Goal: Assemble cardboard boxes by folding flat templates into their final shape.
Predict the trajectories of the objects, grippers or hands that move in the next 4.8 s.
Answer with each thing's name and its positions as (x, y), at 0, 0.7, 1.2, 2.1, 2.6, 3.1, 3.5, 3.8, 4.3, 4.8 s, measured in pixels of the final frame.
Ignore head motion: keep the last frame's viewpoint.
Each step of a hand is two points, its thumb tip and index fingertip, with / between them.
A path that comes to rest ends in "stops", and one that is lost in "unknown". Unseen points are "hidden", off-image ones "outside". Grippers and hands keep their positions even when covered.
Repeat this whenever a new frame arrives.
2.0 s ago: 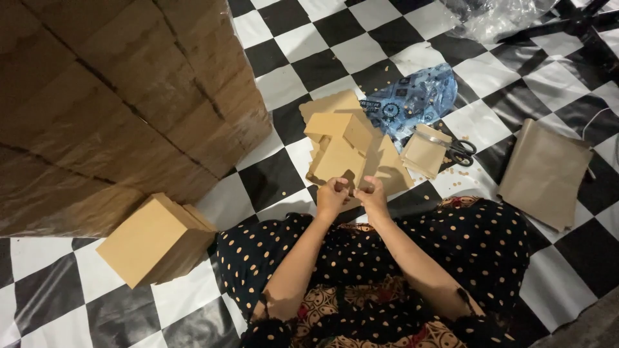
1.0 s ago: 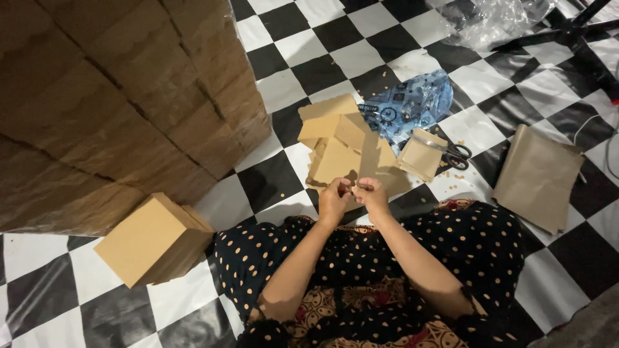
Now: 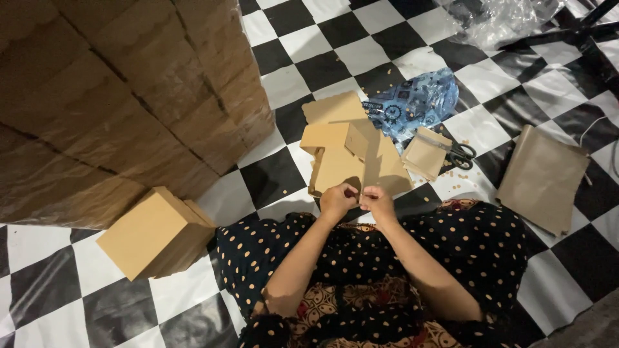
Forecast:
brown cardboard box with lid: (337, 159) (338, 162) (338, 159) (365, 188) (329, 159) (334, 162) (329, 177) (326, 178) (327, 177) (303, 171)
left hand: (354, 200)/(357, 193) (355, 203)/(359, 195) (344, 183)/(349, 171) (361, 216)/(361, 183) (346, 182)/(329, 160) (356, 197)/(347, 170) (339, 221)/(344, 192) (337, 219)/(347, 191) (334, 221)/(347, 196) (340, 195)/(314, 192)
right hand: (360, 197)/(365, 189) (362, 200)/(365, 193) (352, 187)/(354, 183) (389, 134)/(383, 117) (361, 192)/(362, 177) (371, 182)/(369, 180) (376, 182)/(379, 173) (373, 183)/(375, 171) (373, 178)/(369, 171) (404, 180)/(404, 177)

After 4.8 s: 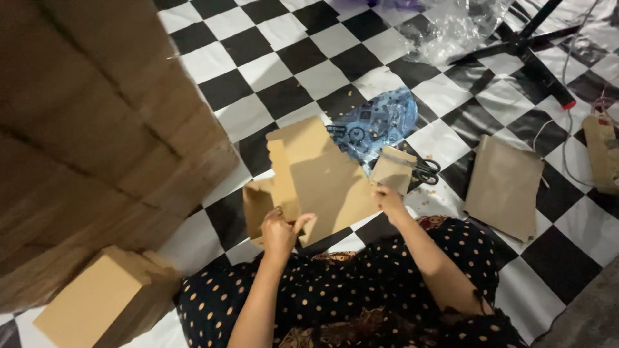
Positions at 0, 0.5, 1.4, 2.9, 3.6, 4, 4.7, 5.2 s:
brown cardboard box with lid: (274, 198) (272, 217) (279, 211) (289, 199) (289, 199) (289, 199) (288, 212) (284, 213)
small brown paper liner: (393, 170) (376, 171) (370, 167) (280, 236) (275, 235) (265, 235) (276, 233) (234, 248)
left hand: (313, 217)/(287, 217) (313, 220)/(299, 229) (306, 241)/(310, 240) (279, 220)/(273, 225) (281, 228)/(280, 225) (268, 235)/(265, 221) stops
right hand: (376, 193)/(375, 190) (363, 179)/(363, 176) (345, 182)/(350, 178) (318, 226)/(325, 208) (329, 211)/(334, 204) (324, 208)/(324, 207) (320, 216)/(324, 214) (279, 238)/(268, 220)

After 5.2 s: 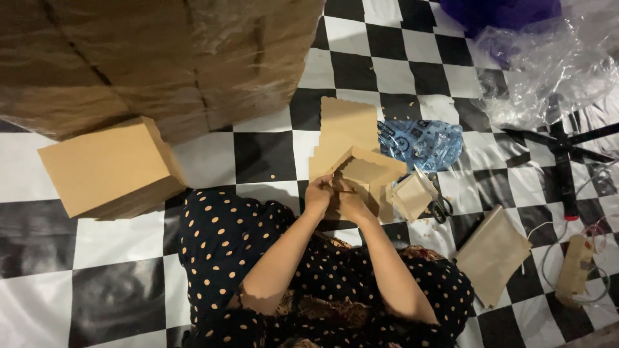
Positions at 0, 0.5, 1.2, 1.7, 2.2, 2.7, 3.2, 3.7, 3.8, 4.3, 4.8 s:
brown cardboard box with lid: (360, 181) (361, 182) (364, 184) (366, 186) (365, 188) (364, 188) (361, 190) (357, 200) (358, 199) (354, 196) (357, 189)
small brown paper liner: (352, 191) (357, 195) (362, 199) (373, 199) (371, 201) (373, 198) (382, 211) (382, 211) hidden hidden hidden
left hand: (331, 191)/(333, 177) (332, 194)/(332, 177) (335, 183)/(334, 174) (334, 191)/(333, 175) (336, 190)/(336, 174) (334, 190)/(334, 174) (335, 185)/(337, 165) (323, 178)/(333, 170) (321, 179)/(327, 171) (345, 197)/(328, 185) (347, 193)/(330, 179)
right hand: (341, 200)/(334, 179) (345, 198)/(343, 189) (360, 198)/(359, 194) (350, 198)/(346, 187) (338, 205)/(340, 213) (342, 195)/(340, 185) (379, 192)/(382, 191) (385, 198)/(384, 190) (387, 193)/(386, 187) (378, 200)/(381, 185) (377, 205)/(376, 208)

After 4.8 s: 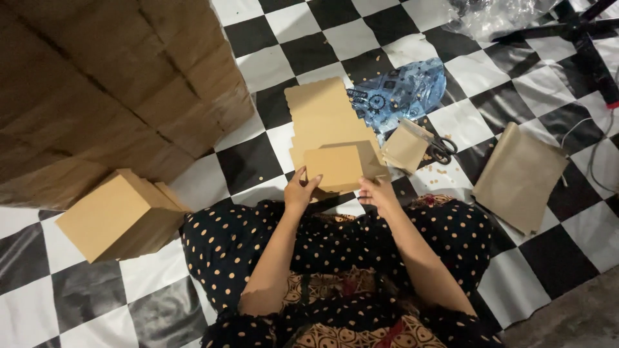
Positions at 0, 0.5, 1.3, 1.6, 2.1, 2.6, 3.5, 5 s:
brown cardboard box with lid: (334, 168) (336, 162) (337, 161) (335, 161) (288, 155) (66, 211) (59, 220) (59, 220)
flat cardboard box template: (327, 130) (327, 130) (327, 130) (327, 130) (327, 130) (327, 130) (327, 130) (319, 147)
left hand: (319, 176)/(304, 168) (321, 174)/(305, 169) (320, 174)/(308, 162) (318, 175)/(310, 162) (257, 194)/(247, 175) (27, 261)/(25, 254) (220, 192)/(210, 177) (289, 191)/(286, 175)
right hand: (358, 177)/(364, 180) (362, 171)/(363, 176) (361, 171)/(369, 164) (364, 172)/(368, 168) (360, 200)/(346, 186) (370, 185)/(367, 180) (377, 181)/(376, 177) (372, 188)/(370, 180)

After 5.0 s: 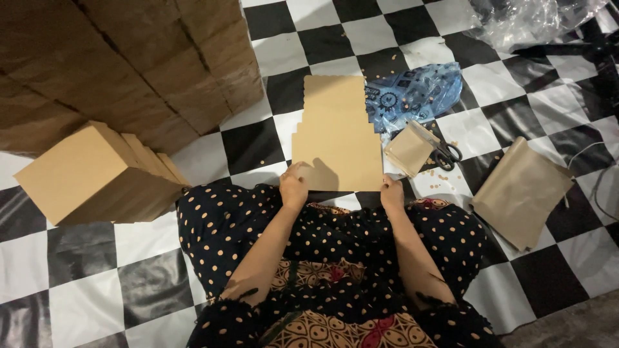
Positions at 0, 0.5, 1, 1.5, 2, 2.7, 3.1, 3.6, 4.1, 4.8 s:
flat cardboard box template: (337, 138) (337, 138) (337, 139) (336, 137) (336, 135) (336, 142) (344, 147) (343, 147) (345, 145) (339, 151)
left hand: (302, 178)/(300, 162) (307, 173)/(301, 169) (303, 177)/(294, 168) (309, 177)/(309, 171) (330, 189)/(341, 171) (340, 199)/(351, 182) (343, 202)/(357, 187) (347, 203)/(358, 192) (354, 206)/(357, 186) (355, 210)/(360, 188)
right hand: (384, 186)/(383, 177) (385, 179)/(389, 175) (372, 183)/(374, 183) (355, 189)/(352, 175) (351, 186)/(350, 168) (353, 183)/(353, 183) (369, 176)/(372, 175) (361, 189)/(365, 168) (359, 192)/(356, 179) (354, 178)/(355, 157)

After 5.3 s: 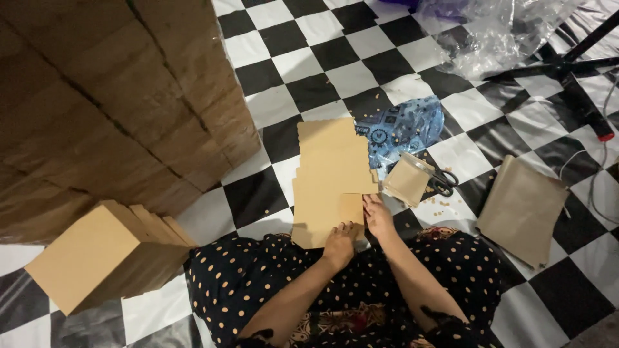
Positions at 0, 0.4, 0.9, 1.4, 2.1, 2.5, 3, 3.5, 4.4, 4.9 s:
flat cardboard box template: (332, 184) (339, 192) (339, 199) (338, 197) (337, 198) (333, 197) (335, 200) (336, 195) (333, 187) (335, 188)
left hand: (351, 239)/(357, 228) (355, 242)/(359, 232) (364, 259)/(361, 241) (361, 245)/(359, 230) (362, 236)/(358, 206) (362, 236)/(357, 207) (365, 237)/(359, 207) (365, 234)/(359, 205) stops
right hand: (366, 202)/(372, 189) (363, 210)/(367, 187) (365, 202)/(363, 188) (360, 211)/(361, 190) (368, 181)/(376, 174) (362, 178)/(360, 163) (364, 183)/(356, 172) (358, 169)/(360, 157) (364, 144)/(366, 146) (365, 150)/(367, 146)

